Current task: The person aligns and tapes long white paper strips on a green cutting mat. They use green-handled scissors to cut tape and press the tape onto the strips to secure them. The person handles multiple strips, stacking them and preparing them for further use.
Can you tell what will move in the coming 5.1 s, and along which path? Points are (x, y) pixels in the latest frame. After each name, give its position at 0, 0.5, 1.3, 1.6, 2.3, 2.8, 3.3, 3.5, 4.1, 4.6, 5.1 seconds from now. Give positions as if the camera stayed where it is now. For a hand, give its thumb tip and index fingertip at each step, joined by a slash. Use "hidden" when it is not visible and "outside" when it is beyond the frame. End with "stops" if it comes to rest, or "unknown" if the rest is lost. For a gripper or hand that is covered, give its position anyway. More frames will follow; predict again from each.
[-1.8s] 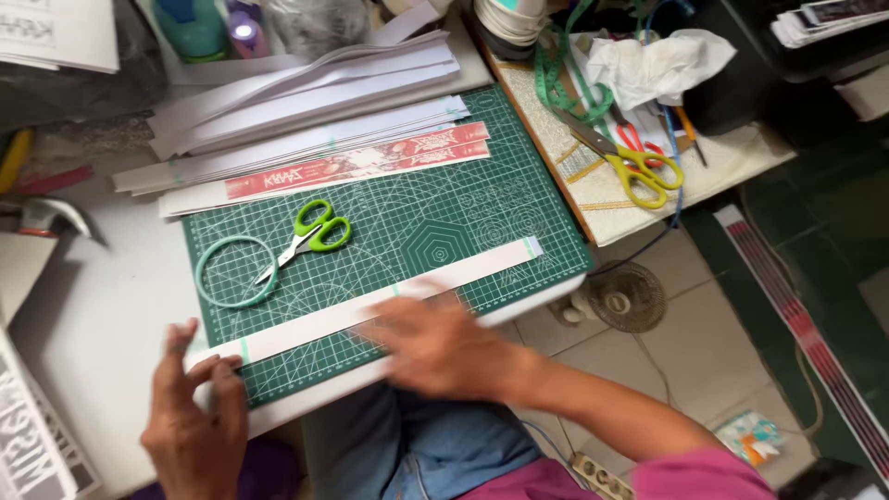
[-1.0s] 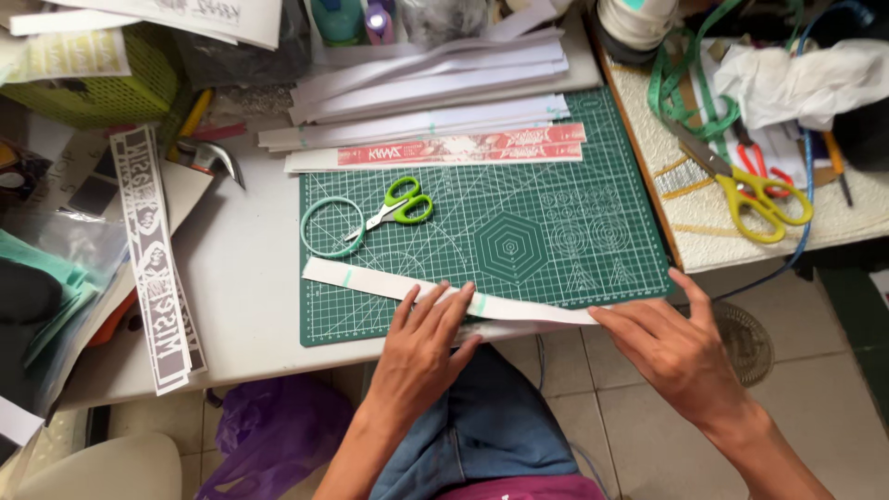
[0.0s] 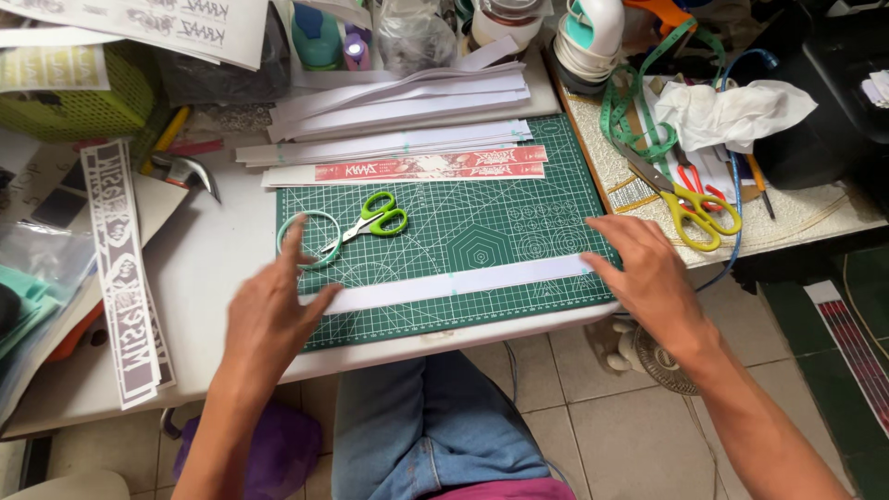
white paper strip with green tape tabs: (447, 285) (445, 285) (504, 282) (503, 275) (493, 265) (517, 282) (525, 309) (528, 311) (475, 143) (467, 121) (463, 120)
left hand: (336, 288)/(300, 210) (393, 346)/(361, 297) (397, 340)/(343, 292) (406, 340)/(351, 278) (344, 306)/(319, 247) (383, 338)/(343, 264) (383, 356)/(374, 311) (381, 350)/(373, 318) (315, 146)/(303, 81) (325, 120)/(343, 77) (317, 120)/(341, 77)
right hand: (588, 255)/(592, 219) (600, 292)/(603, 260) (647, 283)/(648, 261) (651, 266)/(649, 241) (631, 248)/(620, 223) (648, 270)/(640, 235) (674, 296)/(665, 271) (683, 290)/(680, 273) (612, 120)/(614, 112) (585, 100)/(588, 94) (581, 113)/(582, 107)

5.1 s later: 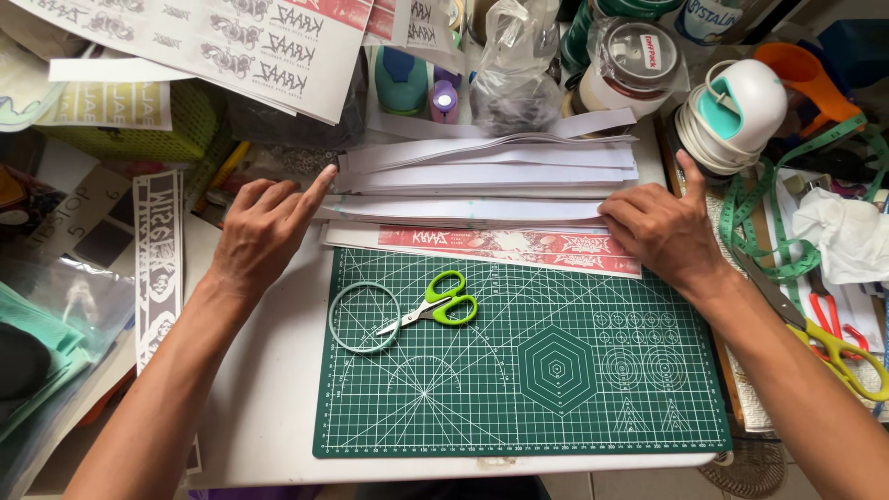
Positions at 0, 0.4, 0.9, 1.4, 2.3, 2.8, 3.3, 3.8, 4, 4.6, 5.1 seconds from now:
white paper strip with green tape tabs: (469, 210) (471, 208) (459, 234) stops
red printed paper strip: (489, 240) (489, 240) (489, 240) (482, 239) (481, 242) (476, 241) (481, 232) (510, 302) (515, 378) (505, 374) (473, 403)
left hand: (302, 199)/(331, 162) (312, 197)/(344, 159) (268, 204)/(279, 151) (418, 339)/(388, 264) (405, 328)/(371, 273) (400, 318)/(357, 270) (369, 301)/(321, 257) (435, 312)/(427, 215) (382, 393)/(366, 286) (393, 472)/(359, 408) (384, 487)/(352, 428)
right hand: (606, 219)/(608, 213) (605, 226)/(607, 215) (605, 271)/(612, 246) (601, 269)/(599, 247) (544, 269)/(551, 246) (546, 265)/(557, 245) (547, 242)/(560, 229) (609, 337)/(621, 312) (630, 393)/(635, 386) (615, 429)/(632, 383) (616, 468)/(637, 426)

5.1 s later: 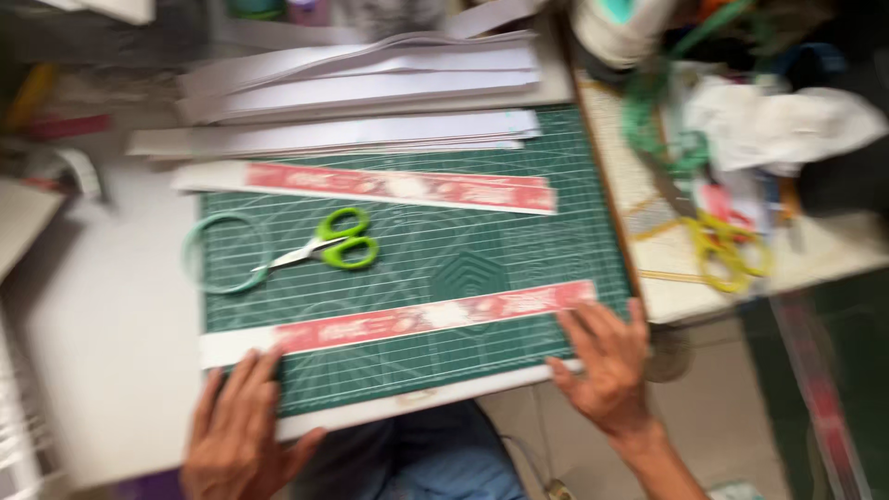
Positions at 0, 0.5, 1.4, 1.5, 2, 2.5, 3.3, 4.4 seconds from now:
red printed paper strip: (406, 321) (434, 315) (400, 348) (403, 346) (427, 325) (436, 325) (426, 320) (404, 324)
left hand: (320, 419)/(270, 366) (314, 417)/(272, 372) (271, 409)/(271, 377) (254, 402)/(265, 372) (317, 427)/(268, 377) (320, 425)/(272, 377) (330, 404)/(289, 361) (159, 106)/(57, 22)
right hand: (549, 355)/(565, 313) (569, 349)/(566, 310) (577, 364)/(573, 322) (579, 360)/(573, 319) (572, 354)/(569, 311) (580, 354)/(577, 316) (576, 343)/(575, 304) (442, 89)/(439, 67)

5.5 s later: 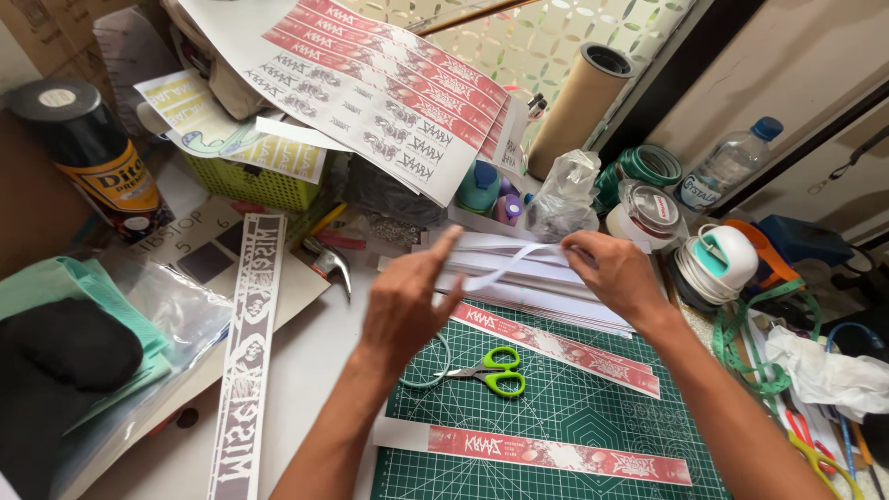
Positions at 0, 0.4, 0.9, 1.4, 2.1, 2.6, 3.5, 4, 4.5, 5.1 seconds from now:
plain white ribbon strip: (511, 264) (498, 291) (545, 393) outside outside outside outside outside outside outside
left hand: (462, 275)/(453, 223) (483, 292)/(453, 220) (474, 371)/(427, 253) outside/(236, 415) outside outside outside outside outside outside
right hand: (564, 254)/(563, 246) (536, 295)/(531, 290) (633, 429)/(626, 434) (608, 497)/outside outside outside outside outside outside outside

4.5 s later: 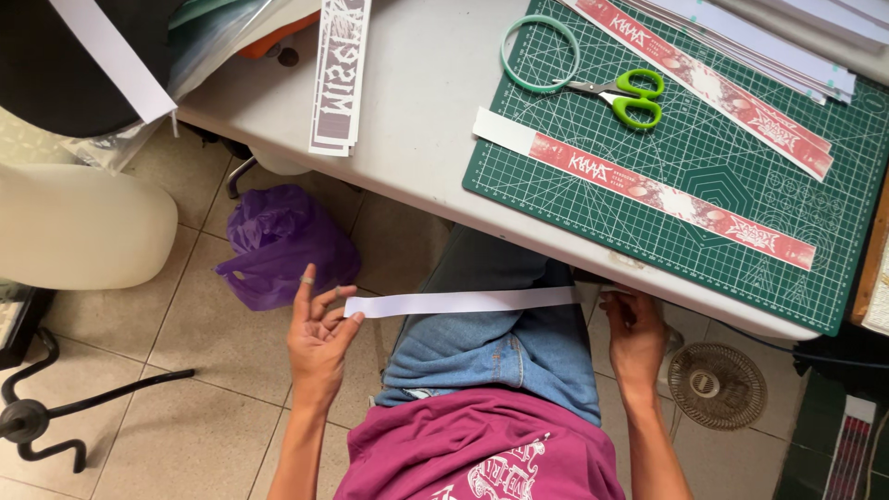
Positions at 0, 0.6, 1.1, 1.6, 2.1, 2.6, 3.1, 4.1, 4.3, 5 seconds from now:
plain white ribbon strip: (465, 300) (461, 301) (501, 307) (507, 305) (483, 304) (470, 303) (464, 303) (442, 314) (437, 314) (420, 311)
left hand: (359, 317)/(310, 268) (364, 318)/(313, 269) (431, 323)/(390, 279) (430, 318)/(391, 279) (404, 315)/(368, 279) (376, 316)/(336, 280) (362, 326)/(322, 288) (336, 340)/(297, 303) (330, 340)/(291, 302) (303, 340)/(262, 304)
right hand: (612, 303)/(617, 288) (551, 316)/(557, 292) (584, 333)/(588, 318) (461, 368)/(465, 317) (461, 356)/(481, 299) (473, 348)/(501, 299) (478, 354)/(486, 303) (507, 333)/(528, 294) (501, 346)/(499, 308) (528, 330)/(540, 319)

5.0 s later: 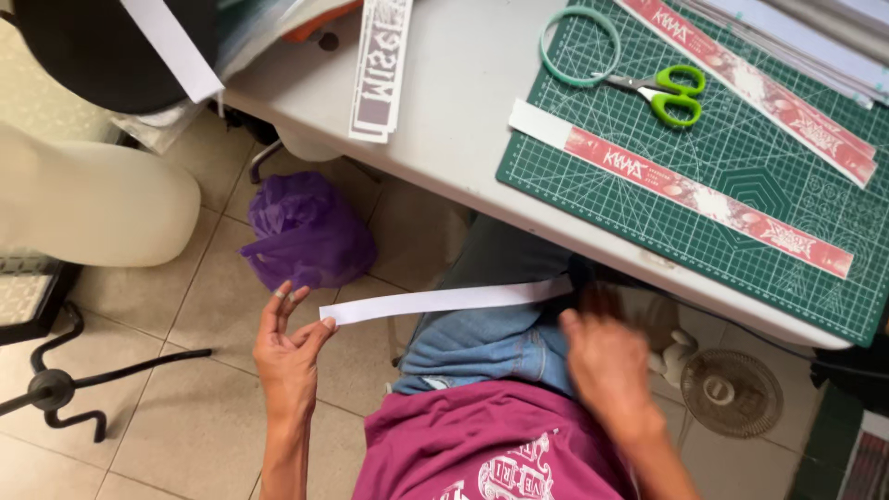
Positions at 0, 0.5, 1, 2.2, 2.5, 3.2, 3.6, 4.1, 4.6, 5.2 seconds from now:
plain white ribbon strip: (444, 299) (424, 302) (441, 296) (511, 298) (519, 311) (519, 323) (510, 329) (502, 321) (502, 312) (569, 316)
left hand: (329, 322)/(289, 285) (323, 323)/(283, 282) (322, 320)/(282, 280) (476, 263)/(418, 223) (481, 271)/(431, 226) (440, 281)/(427, 251) (446, 303)/(425, 262) (430, 292)/(410, 259) (395, 262)/(360, 218) (448, 270)/(420, 221)
right hand: (554, 322)/(565, 313) (537, 331)/(532, 293) (585, 311)/(585, 296) (566, 325)/(556, 296) (593, 344)/(580, 317) (650, 371)/(646, 361) (595, 383)/(591, 362) (590, 352)/(583, 345) (617, 352)/(612, 350) (696, 365)/(692, 359)

